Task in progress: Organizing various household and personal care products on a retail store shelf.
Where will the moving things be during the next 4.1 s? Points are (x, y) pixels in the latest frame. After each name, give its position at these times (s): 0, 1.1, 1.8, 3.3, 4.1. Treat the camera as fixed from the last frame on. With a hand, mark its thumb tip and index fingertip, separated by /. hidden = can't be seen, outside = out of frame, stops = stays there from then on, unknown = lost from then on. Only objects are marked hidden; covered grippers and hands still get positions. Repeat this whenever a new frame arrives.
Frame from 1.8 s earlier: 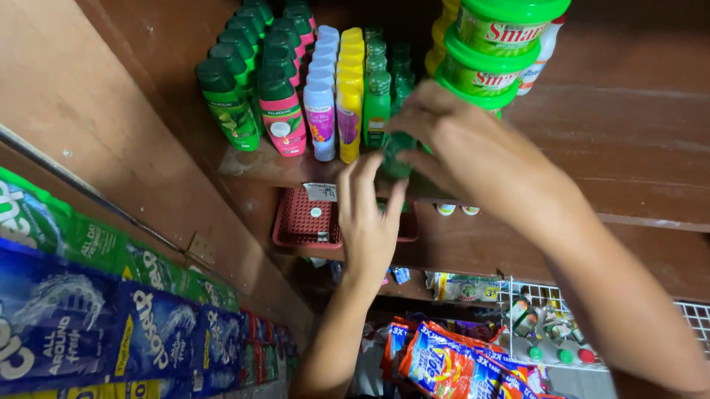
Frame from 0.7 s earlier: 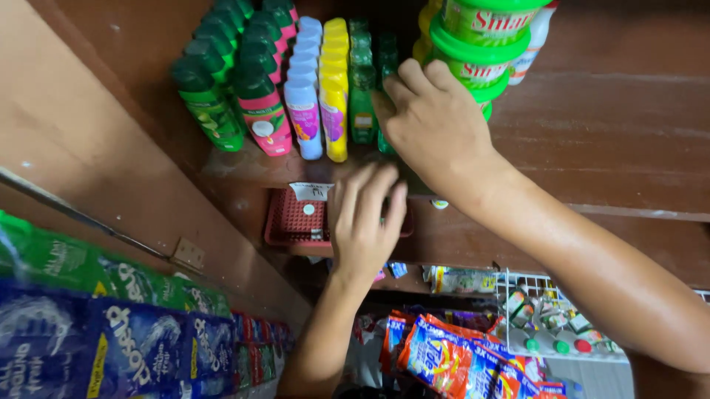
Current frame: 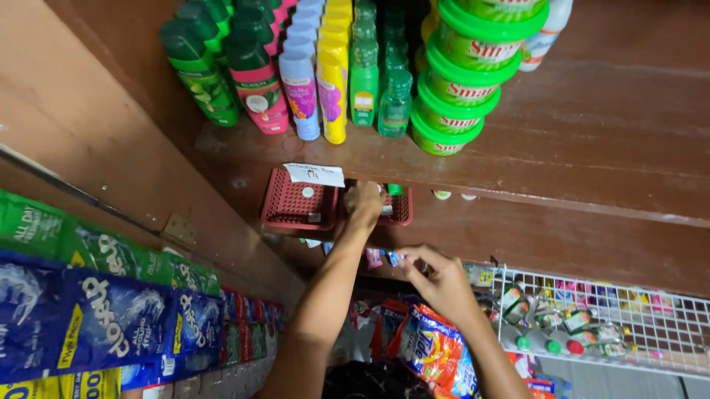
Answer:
light green small bottle: (380, 204) (347, 187) (336, 114) (338, 127) (347, 110)
left hand: (383, 194)/(372, 190) (359, 209)/(327, 184) (352, 186)/(332, 155) (370, 230)/(360, 215) (407, 180)/(405, 164)
right hand: (406, 263)/(400, 250) (348, 206)/(347, 155) (341, 111)/(331, 65) (347, 133)/(327, 70) (425, 282)/(425, 269)

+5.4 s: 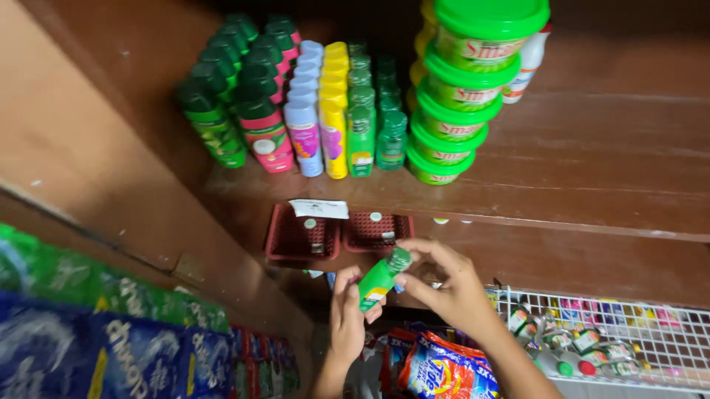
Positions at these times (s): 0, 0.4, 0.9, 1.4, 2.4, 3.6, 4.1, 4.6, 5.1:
light green small bottle: (380, 279) (352, 196) (344, 167) (342, 166) (348, 171) (379, 177) (382, 181) (374, 178) (375, 180)
left hand: (353, 283)/(367, 272) (371, 217)/(332, 196) (362, 188)/(329, 167) (364, 189)/(324, 165) (362, 194)/(328, 160) outside (328, 45)/(327, 39) (326, 97)/(326, 91) (355, 37)/(355, 37)
right hand: (400, 278)/(400, 247) (348, 200)/(349, 153) (347, 150)/(342, 123) (368, 156)/(351, 130) (353, 186)/(362, 135) (371, 195)/(389, 162) (374, 198)/(394, 165) (367, 196)/(389, 162) (367, 199)/(386, 164)

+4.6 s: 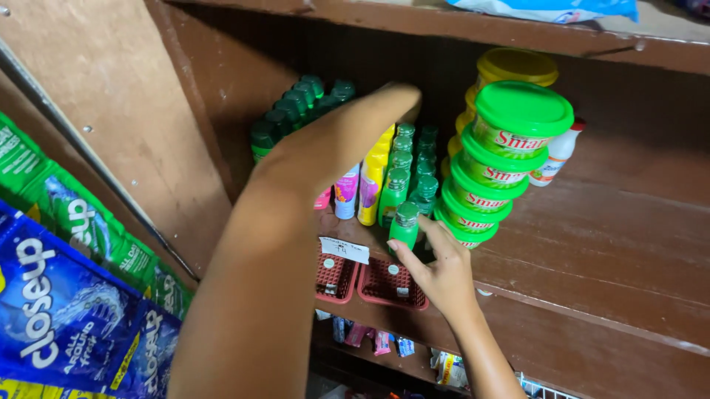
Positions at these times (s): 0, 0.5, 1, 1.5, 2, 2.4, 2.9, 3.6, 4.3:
light green small bottle: (404, 227) (405, 229) (407, 230) (408, 228) (408, 227) (411, 230) (428, 218) (420, 106) hidden
left hand: (372, 155)/(373, 151) (406, 112)/(406, 112) (410, 114)/(408, 116) (407, 122)/(401, 118) (411, 121)/(403, 123) (442, 103)/(439, 94) (420, 221)/(420, 193) (421, 75)/(425, 56) (438, 92)/(437, 75)
right hand: (394, 243)/(419, 217) (393, 246)/(416, 218) (394, 246)/(417, 219) (395, 245)/(418, 216) (394, 243)/(417, 215) (398, 242)/(420, 219) (403, 247)/(436, 203) (404, 246)/(411, 218) (406, 243)/(410, 218)

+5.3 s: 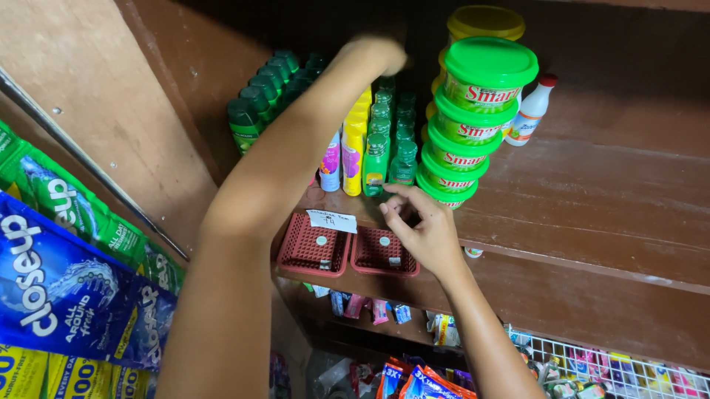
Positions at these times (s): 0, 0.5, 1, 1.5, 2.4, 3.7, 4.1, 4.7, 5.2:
left hand: (411, 52)/(400, 34) (407, 293)/(400, 288) (401, 208)/(398, 197) (396, 213)/(393, 203) (353, 159)/(344, 131) (368, 144)/(364, 111) (386, 118)/(372, 91) (379, 111)/(372, 95) (386, 122)/(377, 102)
right hand: (386, 209)/(387, 188) (429, 278)/(430, 268) (416, 301)/(416, 288) (421, 297)/(421, 287) (391, 183)/(397, 144) (386, 173)/(391, 134) (389, 183)/(394, 136) (363, 210)/(363, 187) (368, 209)/(369, 183)

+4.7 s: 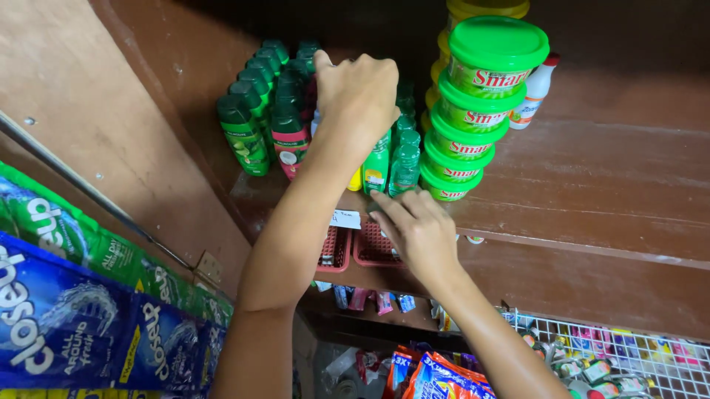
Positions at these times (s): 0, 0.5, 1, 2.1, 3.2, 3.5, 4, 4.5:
white bottle with red cap: (532, 95) (532, 95) (532, 95) (532, 95) (532, 95) (532, 95) (525, 78) (515, 77)
left hand: (387, 111)/(379, 95) (394, 122)/(384, 102) (396, 165)/(391, 136) (370, 269)/(359, 256) (463, 222)/(461, 215) (455, 223)/(451, 222) (457, 274)/(451, 245) (450, 280)/(441, 249)
right hand: (378, 214)/(377, 191) (381, 212)/(382, 186) (390, 219)/(391, 198) (429, 344)/(427, 330) (469, 279)/(467, 272) (524, 266)/(525, 259) (507, 103)/(544, 73) (485, 106)/(519, 85)

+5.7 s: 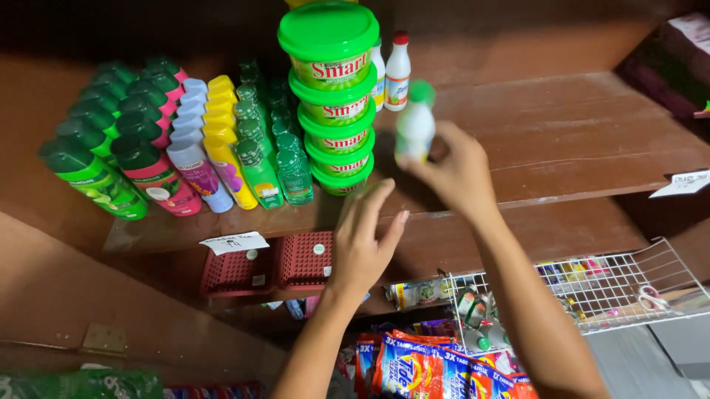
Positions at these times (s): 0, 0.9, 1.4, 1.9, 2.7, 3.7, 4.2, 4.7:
white bottle with green cap: (415, 125) (380, 91) stops
white bottle with red cap: hidden hidden hidden hidden hidden (435, 281) (443, 140) (415, 95)
left hand: (404, 213)/(386, 182) (403, 210)/(397, 200) (403, 225)/(400, 216) (398, 222)/(391, 212) (384, 213)/(377, 204) (428, 330)/(414, 279) (415, 234)/(405, 207) (419, 221)/(413, 202)
right hand: (401, 164)/(417, 136) (375, 121)/(390, 103) (407, 164)/(415, 143) (482, 352)/(478, 345) (451, 337)/(449, 324) (432, 311)/(436, 275) (435, 172)/(443, 137) (413, 115)/(420, 89)

